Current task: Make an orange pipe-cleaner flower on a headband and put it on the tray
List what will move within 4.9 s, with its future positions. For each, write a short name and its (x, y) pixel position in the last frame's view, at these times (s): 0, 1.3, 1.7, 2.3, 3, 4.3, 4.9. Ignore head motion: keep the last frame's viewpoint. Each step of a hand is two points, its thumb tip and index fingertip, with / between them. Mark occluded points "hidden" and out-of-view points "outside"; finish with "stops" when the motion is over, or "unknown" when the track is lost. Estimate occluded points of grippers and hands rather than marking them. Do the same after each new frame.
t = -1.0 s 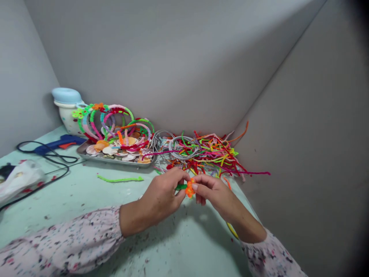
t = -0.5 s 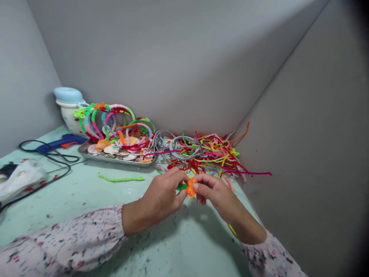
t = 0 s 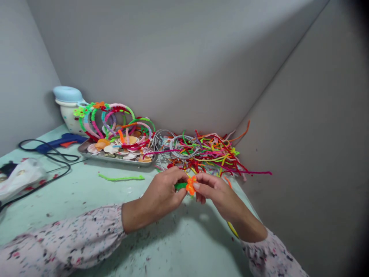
left hand: (182, 187)/(189, 186) (182, 187)/(191, 190) (183, 187)/(191, 189) (185, 187)/(190, 188) (188, 188)/(185, 199) (187, 188)/(192, 189) (188, 188)/(190, 184)

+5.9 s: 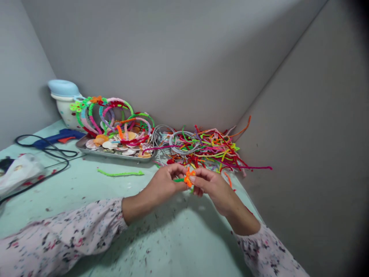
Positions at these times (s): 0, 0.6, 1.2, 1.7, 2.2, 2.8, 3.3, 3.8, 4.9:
multicolored headband with orange pipe-cleaner flower: (188, 178) (188, 177) (191, 179) (188, 184) (188, 183) (191, 174) (191, 172) stops
left hand: (190, 185)/(190, 176) (190, 182)/(188, 180) (189, 185)/(190, 182) (188, 174)/(185, 184) (187, 179)/(186, 183) (187, 177)/(187, 166) (186, 171)/(190, 169) (185, 173)/(183, 177) (188, 174)/(186, 178)
right hand: (190, 178)/(191, 181) (190, 177)/(192, 178) (193, 178)/(193, 179) (191, 182)/(193, 184) (190, 181)/(192, 183) (195, 176)/(191, 175) (192, 180)/(190, 170) (191, 175)/(190, 173) (191, 176)/(190, 169)

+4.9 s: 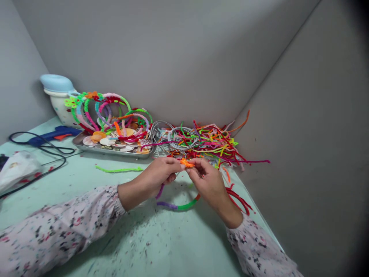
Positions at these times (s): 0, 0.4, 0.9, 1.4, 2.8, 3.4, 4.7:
multicolored headband with orange pipe-cleaner flower: (186, 164) (188, 162) (189, 162) (193, 172) (187, 167) (188, 166) (186, 164)
left hand: (186, 167)/(184, 171) (186, 168)/(186, 165) (187, 166)/(189, 164) (188, 176)/(192, 175) (184, 172)/(186, 172) (185, 170)/(187, 174) (185, 168)/(188, 168)
right hand: (189, 169)/(188, 163) (190, 167)/(191, 159) (197, 165)/(188, 164) (194, 171)/(191, 168) (192, 173)/(191, 162) (193, 169)/(192, 165) (190, 167)/(187, 166)

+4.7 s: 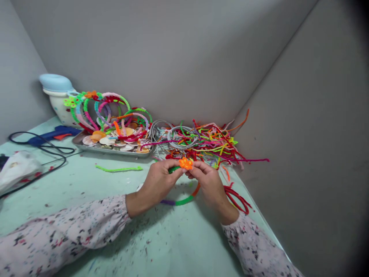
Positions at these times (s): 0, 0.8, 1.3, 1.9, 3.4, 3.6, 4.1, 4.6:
left hand: (184, 169)/(187, 169) (186, 169)/(187, 168) (186, 167)/(186, 169) (189, 172)/(189, 172) (187, 175)/(190, 174) (185, 174)/(187, 175) (188, 174)/(189, 175) (184, 168)/(183, 179)
right hand: (190, 168)/(186, 167) (196, 167)/(200, 160) (196, 174)/(201, 169) (196, 170)/(194, 166) (191, 174)/(189, 171) stops

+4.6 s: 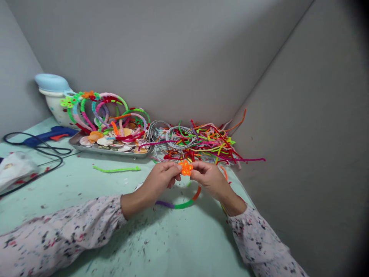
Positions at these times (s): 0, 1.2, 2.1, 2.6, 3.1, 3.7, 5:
multicolored headband with orange pipe-cleaner flower: (185, 168) (187, 168) (182, 161) (183, 163) (183, 164) (181, 166) (181, 167)
left hand: (182, 168)/(181, 178) (184, 173)/(184, 178) (177, 165)/(178, 163) (179, 167)/(182, 165) (180, 169)/(182, 165) (180, 170)/(181, 169) (176, 170)/(181, 168)
right hand: (190, 173)/(185, 171) (191, 163)/(187, 169) (188, 167)/(185, 164) (186, 168)/(183, 166) (186, 169)/(183, 166) stops

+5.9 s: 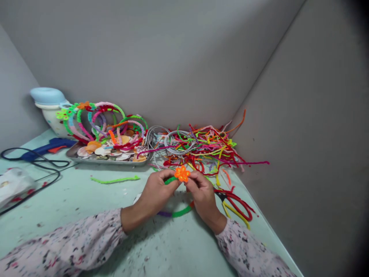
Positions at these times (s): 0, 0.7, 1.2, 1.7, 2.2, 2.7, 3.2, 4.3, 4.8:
multicolored headband with orange pipe-cleaner flower: (182, 175) (182, 174) (182, 175) (185, 173) (184, 173) (181, 173) (180, 174) (183, 172) (183, 166)
left hand: (179, 181)/(183, 181) (179, 178)/(182, 182) (179, 178)/(180, 185) (182, 173)/(180, 173) (182, 173)/(179, 172) (182, 177)/(179, 174) (180, 179)/(179, 180) (182, 177)/(179, 169) (176, 167)/(177, 169)
right hand: (187, 180)/(186, 183) (186, 179)/(183, 177) (185, 180)/(183, 180) (191, 176)/(187, 172) (191, 178)/(190, 177) (188, 179)/(187, 179) (188, 178)/(186, 183) (191, 175)/(188, 164) (189, 171)/(187, 175)

